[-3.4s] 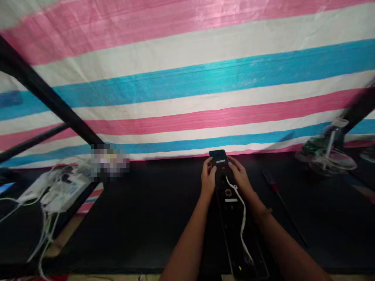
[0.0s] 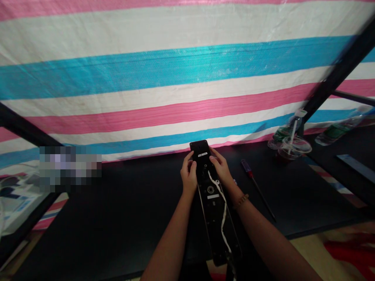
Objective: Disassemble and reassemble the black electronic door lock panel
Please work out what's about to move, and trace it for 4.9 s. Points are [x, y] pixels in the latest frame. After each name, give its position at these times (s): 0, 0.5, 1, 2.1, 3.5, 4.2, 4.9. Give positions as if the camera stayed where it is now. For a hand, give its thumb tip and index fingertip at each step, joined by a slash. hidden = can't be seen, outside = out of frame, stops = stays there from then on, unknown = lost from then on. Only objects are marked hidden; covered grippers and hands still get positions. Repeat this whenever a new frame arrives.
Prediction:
black door lock panel body: [214, 201] [213, 195] [213, 193] [213, 198] [213, 203] [215, 200] [214, 199]
black back cover plate: [214, 201] [213, 195] [213, 193] [213, 198] [213, 203] [215, 200] [214, 199]
purple and red handled screwdriver: [253, 177] [253, 177] [253, 177] [253, 177] [253, 177] [253, 177] [263, 139]
right hand: [210, 157]/[208, 148] [208, 155]/[205, 151] [212, 153]/[211, 152] [222, 246]/[214, 245] [219, 249]/[215, 248] [251, 200]/[249, 188] [252, 154]/[249, 162]

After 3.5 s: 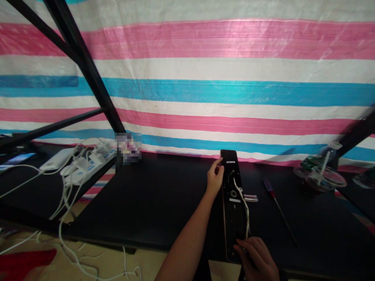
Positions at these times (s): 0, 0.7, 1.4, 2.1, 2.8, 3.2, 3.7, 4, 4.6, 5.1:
black door lock panel body: [236, 205] [235, 205] [235, 204] [234, 203] [234, 203] [234, 203] [237, 197] stops
purple and red handled screwdriver: [274, 198] [274, 198] [294, 157] [270, 194] [285, 232] [271, 227] [274, 227] [267, 231] [265, 221] [266, 235]
left hand: [223, 166]/[222, 159] [224, 166]/[222, 159] [224, 166]/[222, 158] [225, 166]/[223, 158] [226, 165]/[223, 157] [226, 165]/[223, 157] [242, 223]/[250, 219] [244, 224]/[249, 221] stops
right hand: [238, 246]/[235, 244] [271, 218]/[269, 207] [281, 167]/[277, 174] [254, 198]/[252, 204] [267, 228]/[260, 229] [257, 225]/[251, 224] [260, 229]/[251, 226] [253, 229]/[251, 227] [256, 225]/[255, 224] [259, 234]/[255, 228]

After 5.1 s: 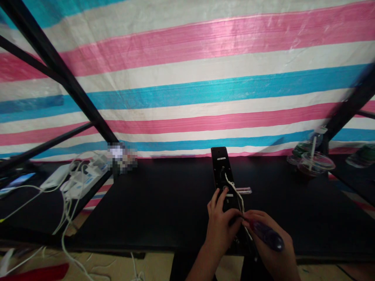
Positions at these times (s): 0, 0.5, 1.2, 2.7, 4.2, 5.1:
purple and red handled screwdriver: [255, 226] [259, 228] [254, 230] [263, 218] [288, 219] [245, 133]
left hand: [238, 218]/[241, 215] [238, 219]/[242, 216] [235, 218]/[241, 215] [239, 215]/[241, 211] [240, 215]/[242, 213] [213, 202]/[212, 190]
right hand: [247, 226]/[244, 220] [248, 226]/[243, 219] [248, 230]/[242, 220] [255, 220]/[242, 210] [267, 218]/[258, 211] [238, 133]/[233, 139]

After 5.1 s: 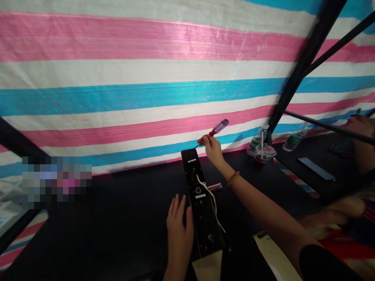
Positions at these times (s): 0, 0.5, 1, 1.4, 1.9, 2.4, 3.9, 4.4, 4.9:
purple and red handled screwdriver: [210, 135] [200, 133] [198, 131] [196, 131] [199, 129] [200, 128] [199, 129] [199, 130] [202, 130]
left hand: [187, 209]/[185, 196] [198, 215]/[196, 199] stops
right hand: [204, 136]/[201, 142] [195, 137]/[194, 143] [195, 136]/[192, 136] [193, 136]/[195, 138] [195, 135]/[196, 136] [196, 135]/[195, 135] [196, 135]/[194, 135] [196, 136]/[196, 137] [198, 134]/[198, 136]

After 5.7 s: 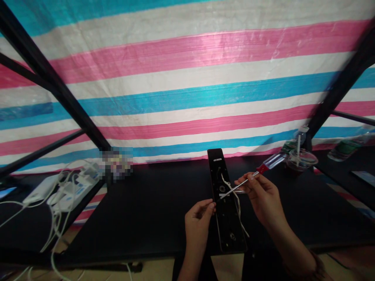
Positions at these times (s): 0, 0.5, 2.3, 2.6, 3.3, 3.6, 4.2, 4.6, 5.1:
black back cover plate: [226, 201] [226, 201] [343, 224] [272, 217] [267, 204] [278, 204] stops
purple and red handled screwdriver: [258, 173] [264, 190] [275, 184] stops
small square metal plate: hidden hidden [226, 191] [228, 191] [206, 207] stops
left hand: [213, 204]/[213, 201] [196, 198]/[197, 197] [223, 190]/[223, 185] [221, 187]/[221, 183] [202, 204]/[200, 199] [204, 192]/[202, 188] [212, 163]/[212, 164] [207, 162]/[206, 160] unknown
right hand: [250, 176]/[248, 180] [263, 192]/[264, 198] [345, 257]/[329, 238] [255, 177]/[250, 177] [251, 175]/[248, 176] [242, 174]/[240, 171] [242, 189]/[241, 187] [246, 194]/[242, 190] [215, 177]/[215, 174]

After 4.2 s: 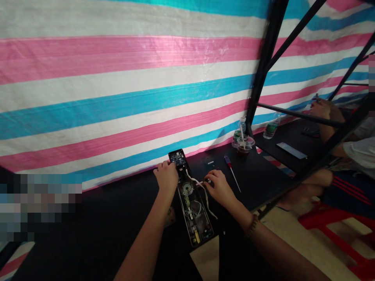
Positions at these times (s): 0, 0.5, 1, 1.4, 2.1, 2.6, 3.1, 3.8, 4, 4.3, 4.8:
white connector cable: [206, 195] [206, 195] hidden hidden hidden [207, 197] [199, 183] [202, 184] [213, 178] stops
left hand: [173, 167]/[175, 168] [165, 168]/[166, 166] unknown
right hand: [204, 183]/[202, 182] [208, 187]/[205, 184] [179, 180]/[178, 177] [177, 178]/[177, 178] [170, 183]/[170, 182] [186, 172]/[184, 165] [187, 164]/[183, 164] [191, 166]/[190, 166] [186, 166]/[184, 169] [183, 159]/[179, 163] [180, 163]/[178, 169]

